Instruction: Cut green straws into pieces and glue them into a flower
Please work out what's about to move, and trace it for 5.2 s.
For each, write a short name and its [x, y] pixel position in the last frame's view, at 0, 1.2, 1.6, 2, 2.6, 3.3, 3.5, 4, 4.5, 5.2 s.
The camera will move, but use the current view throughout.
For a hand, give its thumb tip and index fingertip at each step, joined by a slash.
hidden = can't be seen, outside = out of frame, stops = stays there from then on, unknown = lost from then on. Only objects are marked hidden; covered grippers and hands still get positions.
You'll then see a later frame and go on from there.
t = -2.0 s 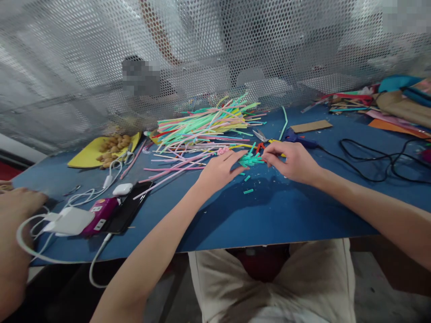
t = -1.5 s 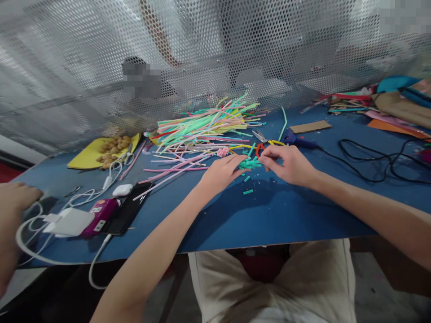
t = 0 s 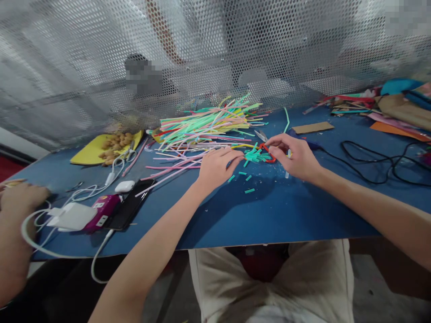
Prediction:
green straw flower: [256, 156] [259, 162] [257, 161] [258, 162] [260, 163] [247, 146] [247, 148] [254, 154] [253, 141] [263, 147]
left hand: [242, 159]/[243, 157] [246, 162]/[247, 161] [246, 161]/[247, 159] [245, 163]/[247, 162] [249, 164]/[250, 162] [233, 153]/[234, 154] [234, 153]/[235, 155] [241, 159]/[241, 161] [240, 151]/[242, 159] [252, 163]/[252, 172]
right hand: [270, 150]/[266, 147] [268, 154]/[268, 157] [268, 155]/[269, 157] [267, 160]/[263, 157] [263, 159]/[265, 161] [274, 147]/[273, 146] [271, 152]/[269, 151] [269, 151]/[269, 155] [262, 155]/[260, 156] [256, 166]/[262, 165]

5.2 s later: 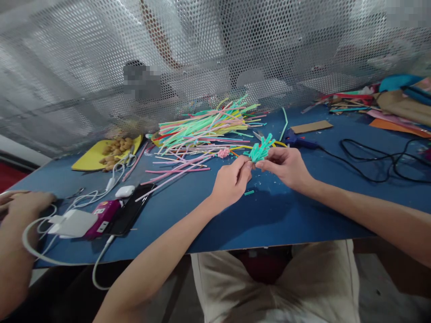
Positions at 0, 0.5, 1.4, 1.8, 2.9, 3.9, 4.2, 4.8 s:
green straw flower: [261, 149] [257, 145] [232, 132] [258, 166] [263, 186] [229, 134] [199, 120] [209, 142]
blue hot glue gun: [296, 139] [296, 139] [296, 139] [296, 139] [296, 139] [295, 137] [295, 139] [298, 119]
left hand: [250, 165]/[251, 174] [248, 158]/[249, 169] [227, 148]/[226, 151] [241, 169]/[242, 166] [246, 175]/[249, 172] [227, 147]/[221, 156] [208, 135]/[204, 146] [219, 146]/[215, 153]
right hand: [254, 168]/[261, 167] [254, 173]/[256, 173] [251, 183]/[253, 184] [254, 176]/[254, 176] [275, 150]/[261, 162] [290, 139]/[287, 134] [295, 144]/[296, 136] [287, 125]/[287, 136]

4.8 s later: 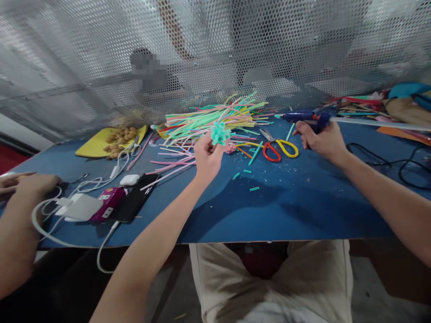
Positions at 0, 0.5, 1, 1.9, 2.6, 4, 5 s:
green straw flower: [220, 135] [233, 147] [240, 147] [254, 146] [256, 143] [224, 112] [234, 120]
blue hot glue gun: [308, 118] [302, 146] [300, 145] [295, 149] [294, 150] [308, 129] [304, 127]
left hand: [229, 139]/[224, 146] [242, 149]/[239, 153] unknown
right hand: [297, 124]/[296, 134] [297, 151]/[288, 164] [293, 151]/[291, 165] [284, 155]/[283, 166] [282, 157]/[283, 166] [303, 128]/[293, 145] [293, 130]/[288, 141]

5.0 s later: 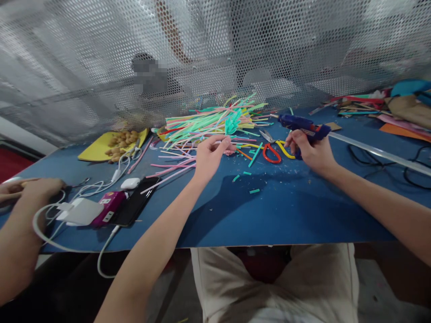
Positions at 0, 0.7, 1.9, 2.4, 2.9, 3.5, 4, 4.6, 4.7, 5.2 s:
green straw flower: [233, 122] [255, 138] [241, 133] [244, 135] [245, 135] [247, 137] stops
blue hot glue gun: [304, 128] [299, 143] stops
left hand: [233, 139]/[232, 141] [250, 153]/[249, 152] [236, 144]/[234, 144] [237, 146]/[236, 145] [237, 147]/[236, 147] [239, 149]/[238, 148] stops
right hand: [292, 132]/[288, 142] [277, 153]/[271, 144] [327, 119]/[325, 119] [318, 136]/[321, 136] [325, 132]/[332, 129] [317, 123]/[313, 124] [318, 121]/[314, 125] [322, 118]/[326, 104] [326, 113]/[321, 115] [322, 117]/[320, 117]

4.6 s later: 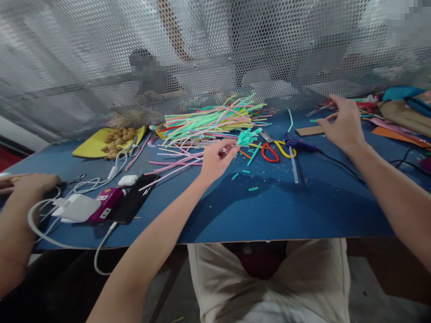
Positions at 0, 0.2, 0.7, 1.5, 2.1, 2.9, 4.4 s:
green straw flower: [249, 137] [249, 137] [249, 138] [240, 131] [244, 145] [252, 147] [246, 175]
blue hot glue gun: [296, 143] [296, 143] [296, 143] [296, 143] [296, 143] hidden [305, 122]
left hand: [239, 148]/[238, 147] [239, 148]/[238, 147] [239, 148]/[238, 148] [231, 142]/[230, 142] [234, 146]/[234, 147] [241, 148]/[242, 148] [239, 148]/[238, 148]
right hand: [319, 120]/[322, 106] [322, 115]/[318, 117] [319, 119]/[316, 119] [314, 120]/[308, 123] [305, 126]/[301, 127] [274, 161]/[266, 155] [295, 131]/[299, 136]

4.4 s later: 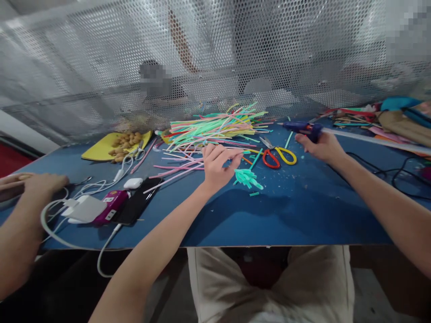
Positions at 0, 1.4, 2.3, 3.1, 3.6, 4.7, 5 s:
green straw flower: [248, 179] [250, 184] [249, 184] [249, 184] [262, 186] [264, 197] [265, 167]
blue hot glue gun: [304, 130] [295, 153] [295, 153] [290, 145] [294, 149] [294, 149] hidden
left hand: [242, 154]/[241, 154] [248, 159]/[247, 156] [248, 158]/[248, 156] [249, 159]/[250, 157] [257, 170]/[257, 168] [261, 174]/[261, 171] [251, 172]/[257, 161]
right hand: [295, 139]/[299, 143] [292, 157]/[288, 171] [292, 156]/[290, 172] [285, 153]/[289, 149] [290, 144]/[287, 145] [267, 175]/[265, 168] [277, 152]/[275, 150]

